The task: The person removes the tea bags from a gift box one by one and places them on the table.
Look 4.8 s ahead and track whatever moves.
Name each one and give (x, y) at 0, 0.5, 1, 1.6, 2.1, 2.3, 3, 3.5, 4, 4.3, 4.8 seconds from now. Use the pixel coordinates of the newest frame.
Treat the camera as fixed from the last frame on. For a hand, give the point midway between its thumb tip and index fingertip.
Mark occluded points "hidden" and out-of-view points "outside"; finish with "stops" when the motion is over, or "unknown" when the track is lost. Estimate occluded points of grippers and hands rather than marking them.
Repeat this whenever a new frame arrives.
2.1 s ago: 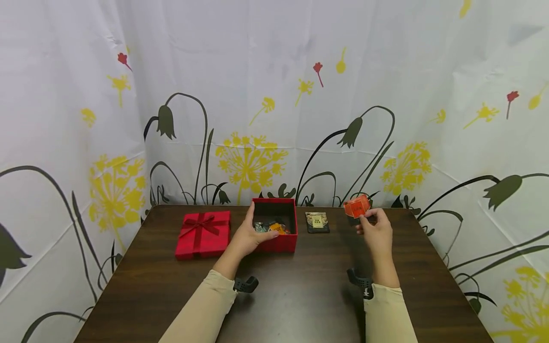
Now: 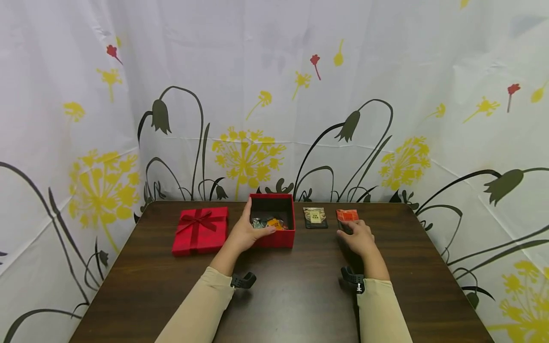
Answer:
right hand: (328, 226) (328, 226) (328, 226) (328, 223) (330, 215) (329, 212) (309, 206) (287, 198) (269, 196) (265, 197) (257, 201)

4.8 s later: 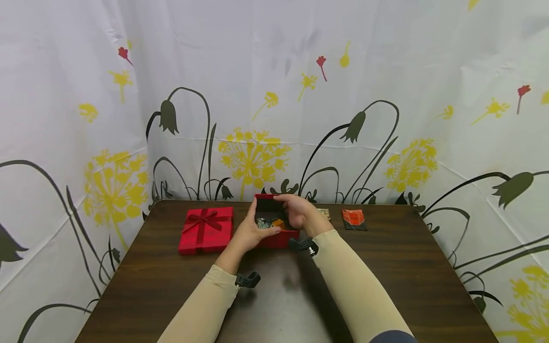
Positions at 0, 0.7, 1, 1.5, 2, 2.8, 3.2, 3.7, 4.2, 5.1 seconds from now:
tea bag with yellow-orange label: (278, 224) (278, 224) (278, 224) (269, 224) (263, 224) (266, 218) (265, 217) (267, 213) (264, 211) (280, 208)
right hand: (262, 201) (259, 208) (256, 210) (256, 222) (254, 226) (254, 208) (255, 211) (258, 202) (255, 205) (276, 199)

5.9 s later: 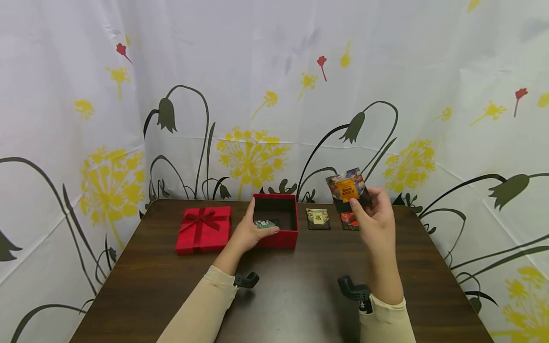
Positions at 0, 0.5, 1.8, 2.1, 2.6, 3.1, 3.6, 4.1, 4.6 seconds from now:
tea bag with yellow-orange label: (348, 190) (392, 194) (391, 221) (387, 227) (383, 230) (382, 228) (384, 223) stops
right hand: (344, 194) (385, 197) (386, 219) (381, 226) (374, 232) (369, 228) (364, 225) stops

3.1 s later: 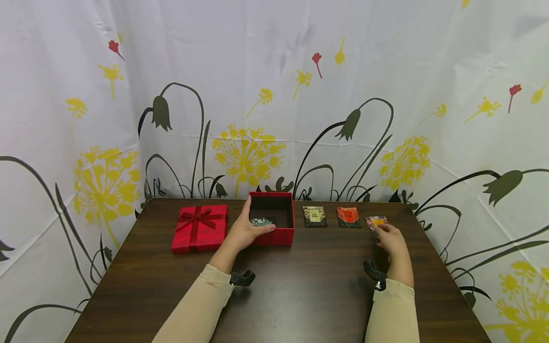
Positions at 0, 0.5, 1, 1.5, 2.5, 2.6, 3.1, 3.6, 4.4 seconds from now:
right hand: (365, 225) (360, 223) (361, 223) (358, 223) (373, 219) (374, 218) (368, 209) (344, 198) (276, 195)

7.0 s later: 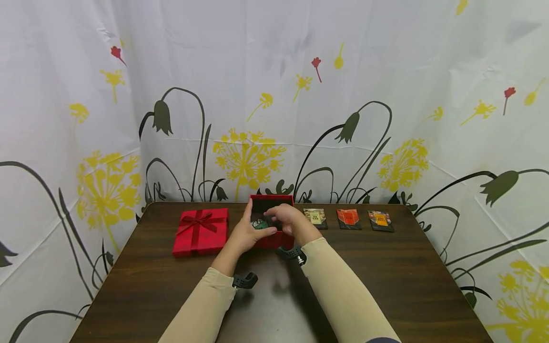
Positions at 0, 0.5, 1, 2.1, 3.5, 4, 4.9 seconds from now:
tea bag with teal label: (263, 223) (263, 222) (266, 216) (264, 205) (290, 232) (317, 239) (317, 247)
right hand: (255, 215) (257, 215) (261, 205) (260, 202) (284, 226) (308, 233) (306, 243)

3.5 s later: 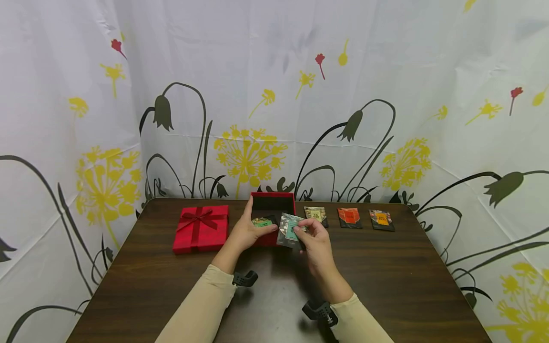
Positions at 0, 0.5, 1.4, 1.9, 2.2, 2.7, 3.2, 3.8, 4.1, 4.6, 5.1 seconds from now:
tea bag with teal label: (292, 232) (319, 239) (319, 246) (319, 248) (319, 248) (318, 248) (313, 252) (313, 252) (313, 252) hidden hidden
right hand: (285, 224) (309, 231) (306, 241) (307, 241) (307, 241) (312, 238) (315, 236) (293, 217) (280, 205) (267, 197) (257, 202)

